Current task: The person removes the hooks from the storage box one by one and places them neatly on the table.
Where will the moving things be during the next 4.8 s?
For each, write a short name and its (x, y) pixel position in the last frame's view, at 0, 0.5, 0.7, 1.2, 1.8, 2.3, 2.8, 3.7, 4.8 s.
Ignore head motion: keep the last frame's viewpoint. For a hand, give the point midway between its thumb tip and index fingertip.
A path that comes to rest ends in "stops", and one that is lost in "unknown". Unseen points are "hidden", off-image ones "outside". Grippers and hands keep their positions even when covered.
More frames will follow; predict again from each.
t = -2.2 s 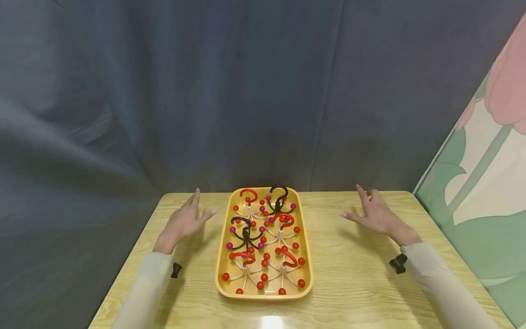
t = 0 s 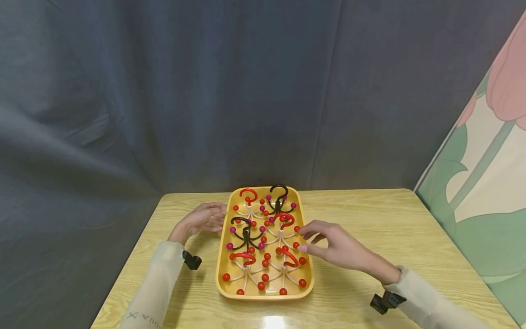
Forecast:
right hand: (304, 242) (299, 253) (297, 256) (295, 258) (295, 261) (298, 258) (301, 255) (301, 255) (301, 248)

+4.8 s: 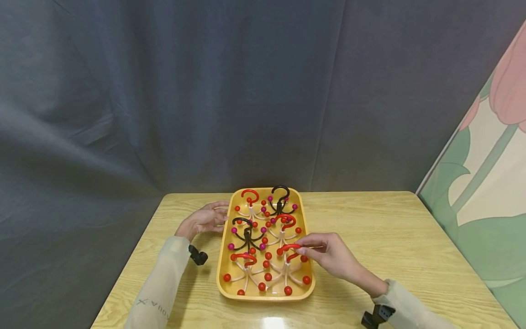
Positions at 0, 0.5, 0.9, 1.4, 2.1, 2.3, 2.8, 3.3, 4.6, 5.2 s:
white multi-prong hanger with red hook: (287, 264) (288, 260) (292, 256) (300, 247) (315, 228) (318, 222) (320, 210) (325, 205) stops
right hand: (302, 249) (303, 244) (308, 239) (319, 228) (335, 212) (338, 206) (340, 194) (342, 189) (336, 186) (336, 187)

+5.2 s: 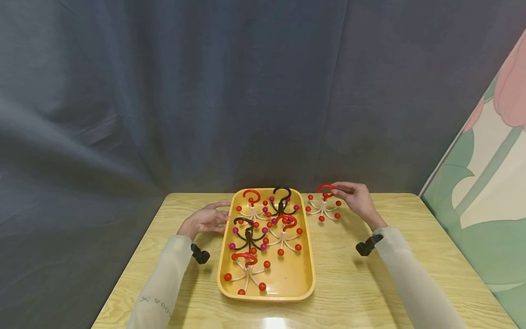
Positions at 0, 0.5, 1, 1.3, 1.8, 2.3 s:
right hand: (338, 188) (339, 189) (341, 188) (339, 184) (318, 187) (294, 205)

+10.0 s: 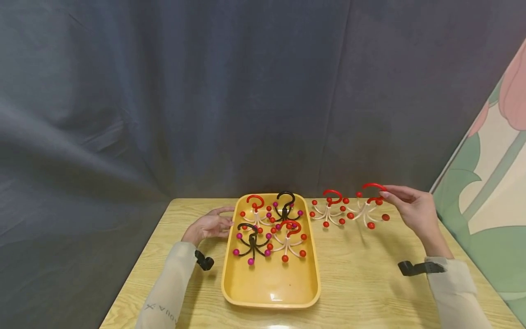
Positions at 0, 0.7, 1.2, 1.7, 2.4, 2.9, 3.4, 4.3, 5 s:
right hand: (389, 192) (386, 192) (385, 194) (385, 194) (386, 191) (382, 188) (358, 193) (320, 206) (303, 225)

